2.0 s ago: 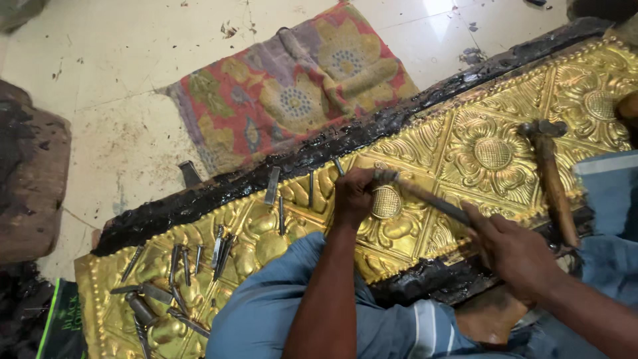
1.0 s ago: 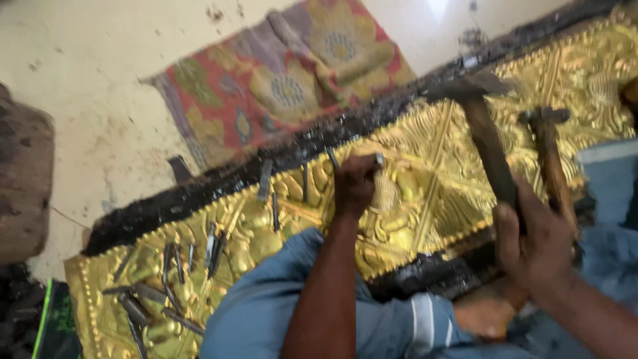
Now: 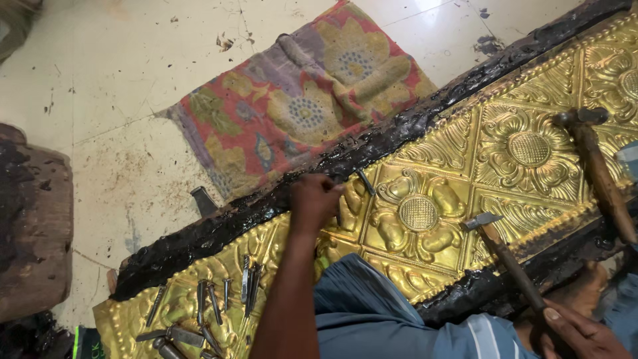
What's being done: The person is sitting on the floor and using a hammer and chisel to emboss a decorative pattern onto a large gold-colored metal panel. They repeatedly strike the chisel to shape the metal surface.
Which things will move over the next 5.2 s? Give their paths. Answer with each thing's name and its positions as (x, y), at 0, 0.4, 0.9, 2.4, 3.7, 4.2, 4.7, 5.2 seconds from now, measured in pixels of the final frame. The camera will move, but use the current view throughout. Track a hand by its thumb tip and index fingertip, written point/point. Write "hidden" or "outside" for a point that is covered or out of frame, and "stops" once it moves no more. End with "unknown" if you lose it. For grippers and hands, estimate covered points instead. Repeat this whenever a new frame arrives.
small cross-peen hammer with dark handle: (510, 264) (511, 265) (514, 269) (522, 265) (501, 229) (494, 228) (488, 228) (492, 239)
flat steel chisel: (334, 187) (395, 172) (407, 166) stops
left hand: (342, 185)/(337, 191) (388, 182)/(386, 169) (279, 184)/(273, 171) (246, 323)/(244, 311) (288, 312)/(292, 282) (116, 301)/(112, 291) (171, 312)/(160, 295) (234, 286)/(221, 267)
right hand: (550, 312)/(541, 303) (543, 310)/(535, 304) (546, 311)/(534, 298) (565, 325)/(559, 288) (502, 282)/(506, 262) unknown

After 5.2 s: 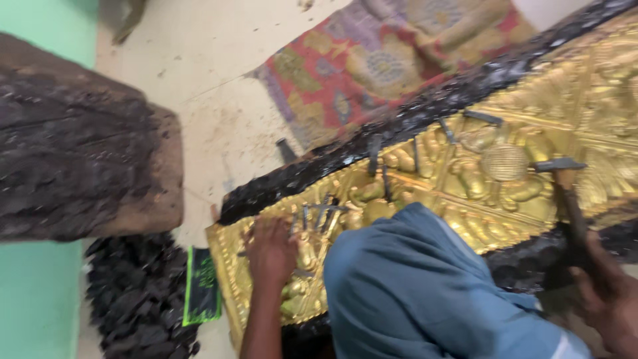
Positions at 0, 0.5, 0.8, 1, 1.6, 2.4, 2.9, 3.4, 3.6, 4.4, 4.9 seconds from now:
small cross-peen hammer with dark handle: (572, 211) (579, 260) (556, 264) (573, 277) (573, 277) (559, 255) (592, 234) (573, 196) (565, 187) (551, 173) (586, 161)
short steel chisel: hidden hidden hidden hidden hidden (495, 162) (450, 109) (481, 119) (482, 120) (484, 125) (487, 123)
left hand: (294, 238)/(283, 220) (329, 217)/(322, 202) (388, 240)/(387, 215) (392, 239)/(392, 212) (416, 205)/(412, 193) (484, 170)/(500, 158) (449, 117)/(452, 107) (478, 125)/(487, 115) (477, 123)/(486, 114) (479, 111)/(483, 123) (474, 115)/(480, 121)
right hand: (566, 271)/(587, 238) (579, 330)/(603, 278) (559, 335)/(593, 295) outside outside (575, 257)/(610, 224) (590, 285)/(600, 272) (570, 249)/(591, 237) (562, 240)/(582, 218) (557, 224)/(582, 200) (577, 226)/(598, 203)

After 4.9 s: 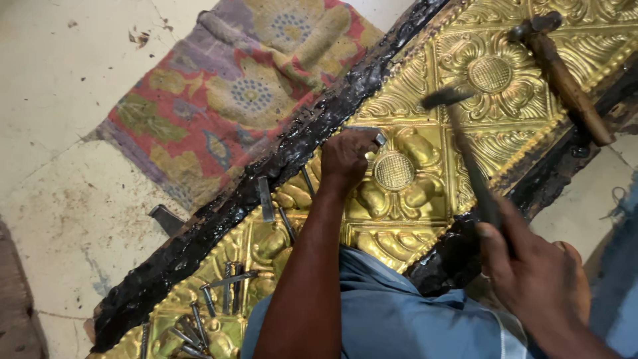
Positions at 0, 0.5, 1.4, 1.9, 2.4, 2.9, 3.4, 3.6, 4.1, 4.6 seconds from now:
small cross-peen hammer with dark handle: (471, 162) (580, 168) (462, 194) (455, 193) (448, 204) (451, 213) (477, 182) (469, 177) (466, 188) (472, 221)
short steel chisel: (378, 142) (380, 148) (391, 153) (392, 159) (398, 162) (389, 155) (364, 143) (367, 144) (362, 137) (360, 145)
left hand: (364, 137)/(371, 140) (363, 143)/(375, 141) (377, 145)/(388, 144) (375, 145)/(388, 147) (383, 151)/(396, 152) (369, 129)/(378, 125) (362, 145)/(365, 137) (362, 146)/(368, 138) (354, 137)/(361, 137) (366, 154)/(361, 141)
right hand: (486, 231)/(494, 201) (501, 238)/(512, 207) (468, 249)/(480, 218) (471, 246)/(483, 215) (467, 249)/(476, 220) (467, 253)/(478, 227) (484, 246)/(495, 213) (486, 244)/(496, 209) (473, 251)/(478, 224) (482, 273)/(478, 253)

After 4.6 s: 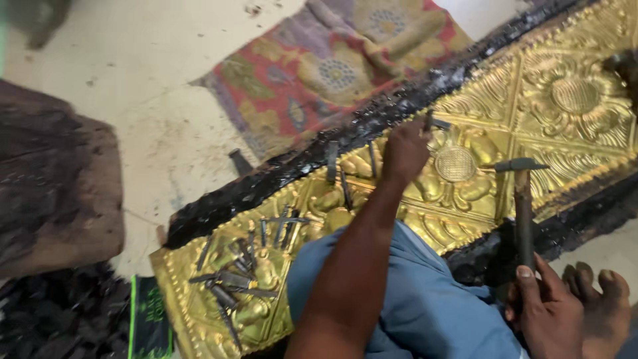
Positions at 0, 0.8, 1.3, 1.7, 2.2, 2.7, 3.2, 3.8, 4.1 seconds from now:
small cross-peen hammer with dark handle: (523, 219) (535, 205) (528, 200) (526, 199) (527, 204) (525, 202) (528, 198) (531, 193) (532, 192)
left hand: (430, 133)/(429, 120) (409, 220)/(417, 212) (239, 246)/(229, 232) (246, 227)/(240, 219) (296, 222)/(299, 201) (340, 192)/(335, 179) (297, 279)/(316, 272) (199, 286)/(195, 260) (222, 272)/(220, 262)
right hand: (521, 267)/(521, 250) (532, 251)/(523, 254) (527, 245)/(522, 242) (525, 242)/(516, 251) (525, 247)/(514, 244) (523, 244)/(514, 245) (521, 230)/(505, 253) (524, 231)/(508, 253) (532, 236)/(518, 249)

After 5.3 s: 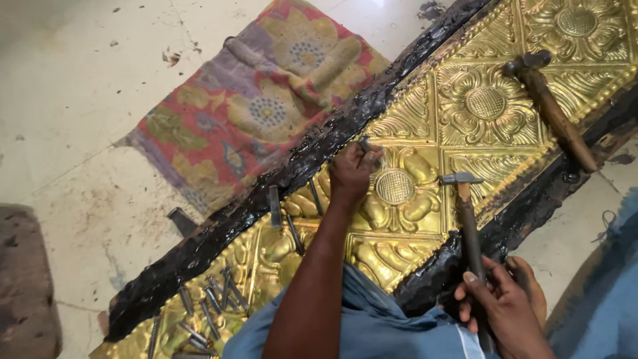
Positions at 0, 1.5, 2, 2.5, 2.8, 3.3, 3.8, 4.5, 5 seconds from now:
small cross-peen hammer with dark handle: (469, 231) (461, 220) (437, 196) (501, 178) (456, 196) (572, 196) (451, 205) (473, 191) (474, 176)
steel chasing punch: (364, 148) (378, 151) (380, 158) (385, 154) (390, 156) (394, 159) (399, 165) (379, 148) (382, 150)
left hand: (373, 152)/(376, 148) (377, 153)/(371, 148) (373, 159)/(378, 154) (373, 155)/(384, 151) (378, 154)/(386, 152) (377, 152)/(389, 154) (382, 161)/(396, 156) (380, 149)/(381, 146) (384, 151)/(382, 151)
right hand: (467, 274)/(470, 259) (483, 231)/(479, 202) (464, 246)/(469, 216) (483, 252)/(493, 226) (464, 252)/(473, 229) (504, 249)/(507, 232) (472, 259)/(486, 236) (479, 252)/(488, 224) (492, 245)/(505, 207)

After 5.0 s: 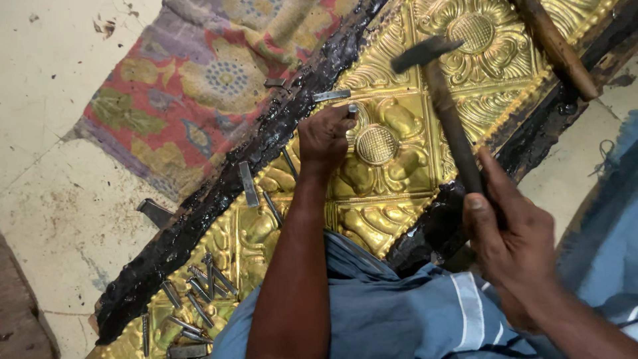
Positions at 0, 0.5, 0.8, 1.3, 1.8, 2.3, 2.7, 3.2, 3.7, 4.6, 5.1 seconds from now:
small cross-peen hammer with dark handle: (453, 130) (502, 121) (443, 135) (433, 162) (466, 153) (460, 160) (463, 159) (445, 160) (406, 157) (484, 134) (412, 164)
steel chasing punch: (351, 112) (357, 111) (361, 107) (364, 119) (374, 117) (376, 122) (330, 110) (347, 120) (346, 122) (354, 115) (360, 121)
left hand: (353, 112)/(351, 113) (347, 119)/(356, 109) (347, 114)/(354, 108) (352, 115)/(361, 112) (357, 124)/(369, 118) (358, 127)/(374, 122) (333, 114)/(337, 111) (347, 127)/(349, 120) (346, 127)/(349, 118) (343, 121)/(352, 119) (355, 125)/(360, 118)
right hand: (475, 203)/(487, 160) (477, 199)/(498, 157) (451, 206)/(466, 167) (456, 207)/(471, 168) (450, 218)/(466, 187) (445, 217)/(461, 189) (467, 224)/(482, 187) (457, 228)/(470, 187) (444, 212)/(446, 171) (474, 208)/(493, 169) (453, 212)/(467, 175)

